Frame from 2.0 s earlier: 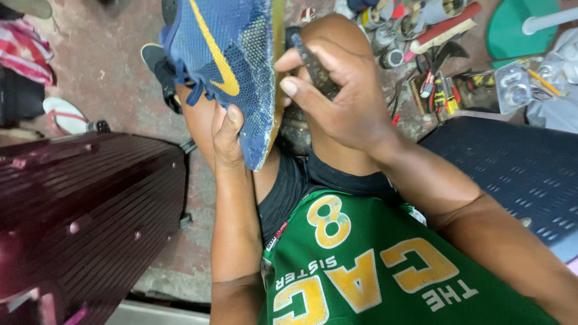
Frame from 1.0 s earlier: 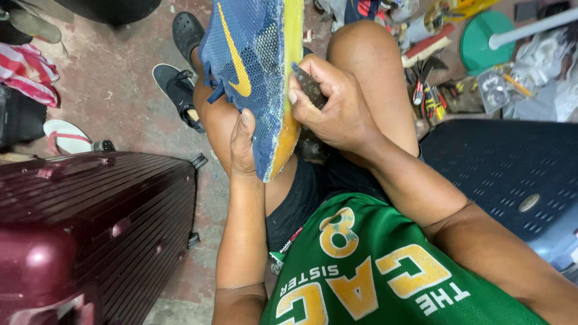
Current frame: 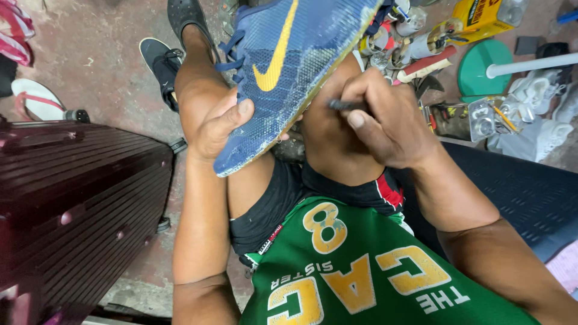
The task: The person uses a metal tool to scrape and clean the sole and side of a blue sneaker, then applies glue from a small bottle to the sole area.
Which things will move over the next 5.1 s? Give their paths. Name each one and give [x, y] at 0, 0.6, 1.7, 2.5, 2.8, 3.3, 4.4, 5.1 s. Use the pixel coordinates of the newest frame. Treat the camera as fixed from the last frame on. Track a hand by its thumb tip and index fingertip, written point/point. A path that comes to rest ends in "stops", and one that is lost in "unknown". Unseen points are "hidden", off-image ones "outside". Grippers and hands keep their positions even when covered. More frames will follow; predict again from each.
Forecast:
blue sneaker with yellow swoosh: [294, 59] [310, 48] [308, 57] [309, 59] [309, 61] [308, 65] [323, 57] [315, 72]
flat metal scraping blade: [346, 106] [319, 93] [322, 101] [323, 105] hidden hidden hidden [410, 98]
left hand: [245, 102]/[275, 53] [288, 74]/[304, 62] [281, 85]/[290, 61] [287, 85]/[295, 57] [285, 87]/[293, 58] [293, 87]/[301, 59] [253, 76]/[247, 70] [266, 111]/[260, 108]
right hand: [347, 112]/[351, 103] [325, 99]/[335, 96] [315, 116]/[344, 106] [314, 118]/[343, 110] [327, 110]/[345, 111] [322, 113]/[337, 123] [371, 76]/[399, 48] [357, 111]/[391, 65]

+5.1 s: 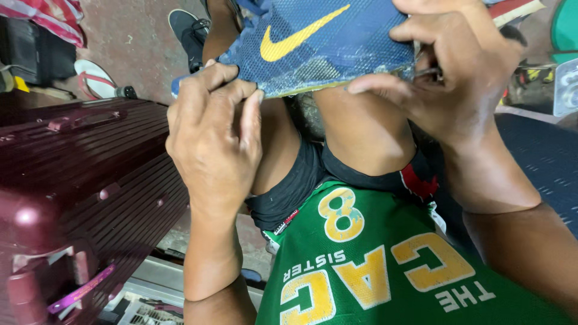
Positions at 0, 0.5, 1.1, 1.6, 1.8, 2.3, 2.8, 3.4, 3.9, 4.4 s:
blue sneaker with yellow swoosh: [307, 47] [304, 44] [307, 45] [308, 47] [308, 48] [304, 49] [296, 55] [297, 82] stops
flat metal scraping blade: [426, 72] [412, 78] [409, 79] [409, 80] [408, 82] [404, 85] [408, 51] [421, 76] [432, 99] [431, 97]
left hand: [255, 96]/[245, 93] [254, 86]/[250, 82] [253, 80]/[246, 77] [253, 93]/[244, 73] [248, 89]/[241, 81] [252, 94]/[247, 85] [242, 99]/[231, 93] [236, 103]/[232, 107] [238, 112]/[236, 108] [246, 112]/[252, 112]
right hand: [362, 90]/[402, 32] [353, 87]/[397, 36] [353, 87]/[397, 41] [352, 90]/[394, 43] [353, 93]/[397, 46] [351, 90]/[392, 48] [377, 88]/[417, 29] [353, 113]/[371, 63] [362, 121]/[380, 80] [362, 122]/[382, 82]

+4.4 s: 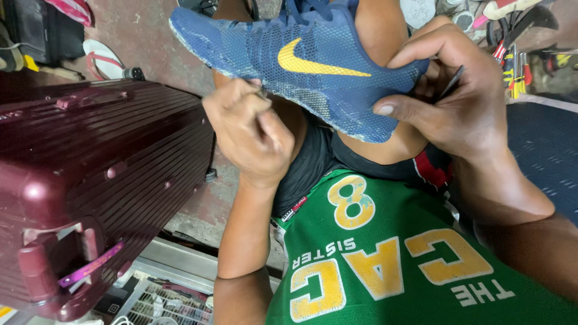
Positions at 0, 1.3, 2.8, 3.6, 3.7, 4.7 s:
blue sneaker with yellow swoosh: [307, 69] [304, 77] [301, 79] [296, 81] stops
left hand: [256, 98]/[262, 98] [260, 92]/[250, 90] [267, 93]/[250, 88] [262, 105]/[250, 104] [261, 99]/[251, 106] [276, 110]/[246, 109]
right hand: [375, 110]/[399, 67] [367, 122]/[392, 79] [373, 115]/[388, 80] [371, 117]/[391, 83] [371, 120]/[390, 85] [373, 121]/[391, 86]

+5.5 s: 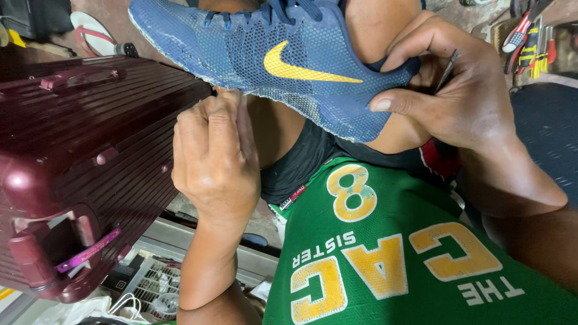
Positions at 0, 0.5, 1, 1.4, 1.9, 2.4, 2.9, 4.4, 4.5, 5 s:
blue sneaker with yellow swoosh: [284, 68] [290, 66] [288, 64] [289, 55] [291, 55] [288, 54] [284, 57] [276, 66] [277, 67] [279, 63]
flat metal scraping blade: [446, 70] [453, 68] [459, 59] [464, 44] [460, 47] [374, 51] [366, 56] [353, 72] stops
left hand: [232, 95]/[228, 87] [244, 104]/[237, 98] [238, 102]/[234, 98] [248, 102]/[244, 92] [243, 100]/[239, 101] [236, 78]/[230, 76] [235, 71]/[220, 70] [243, 93]/[232, 90] [243, 92]/[226, 90] [238, 96]/[234, 92]
right hand: [372, 107]/[395, 70] [376, 102]/[397, 66] [375, 103]/[397, 64] [379, 87]/[400, 53] [382, 87]/[396, 54] [347, 95]/[356, 73] [332, 100]/[313, 68] [324, 119]/[307, 85] [324, 121]/[305, 85] [324, 118]/[310, 86]

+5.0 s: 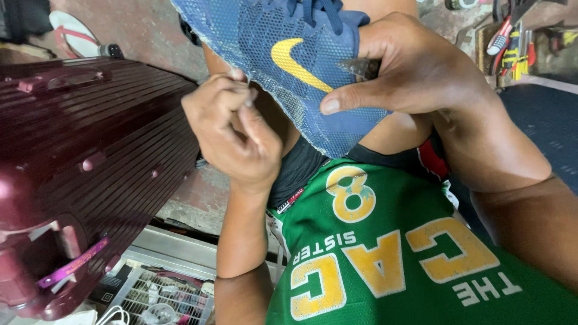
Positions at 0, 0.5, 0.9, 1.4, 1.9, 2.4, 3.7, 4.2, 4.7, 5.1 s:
blue sneaker with yellow swoosh: [284, 59] [280, 61] [282, 55] [287, 52] [288, 47] [285, 43] [290, 43] [293, 51] [304, 50] [382, 94]
flat metal scraping blade: [360, 67] [355, 72] [356, 64] [363, 62] [360, 61] [370, 53] [366, 52] [363, 67] [372, 65] [405, 85]
left hand: [243, 93]/[240, 89] [238, 96]/[230, 97] [220, 94]/[210, 78] [232, 53]/[238, 67] [185, 71]/[201, 90] [220, 53]/[206, 47] [223, 68]/[202, 49] [260, 67]/[249, 64] [255, 56]/[248, 43] [347, 131]/[369, 3]
right hand: [329, 114]/[314, 83] [328, 116]/[313, 81] [332, 111]/[314, 75] [329, 104]/[319, 68] [334, 103]/[317, 71] [341, 92]/[326, 61] [335, 89]/[319, 54] [330, 104]/[317, 71] [339, 101]/[325, 70] [402, 148]/[399, 109]

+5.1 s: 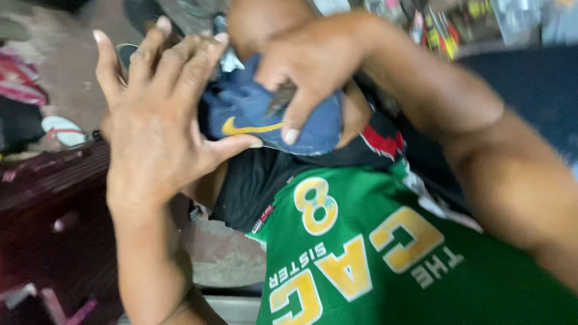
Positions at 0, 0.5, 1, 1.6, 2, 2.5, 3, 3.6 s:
blue sneaker with yellow swoosh: [266, 108] [129, 8] [172, 11] [213, 8] [225, 13] [229, 27] [229, 18] [230, 23]
left hand: [249, 143]/[212, 53] [91, 7]/outside [158, 2]/[178, 14] outside/[211, 11] [218, 3]/[213, 16] [220, 18]/[217, 27] [217, 6]/[216, 25] [219, 15]/[222, 21]
right hand: [294, 144]/[289, 116] outside/[297, 0] [326, 64]/[335, 65] [332, 50]/[340, 38] [273, 6]/[273, 9] outside/[249, 10] outside/[257, 6] [243, 17]/[229, 8]

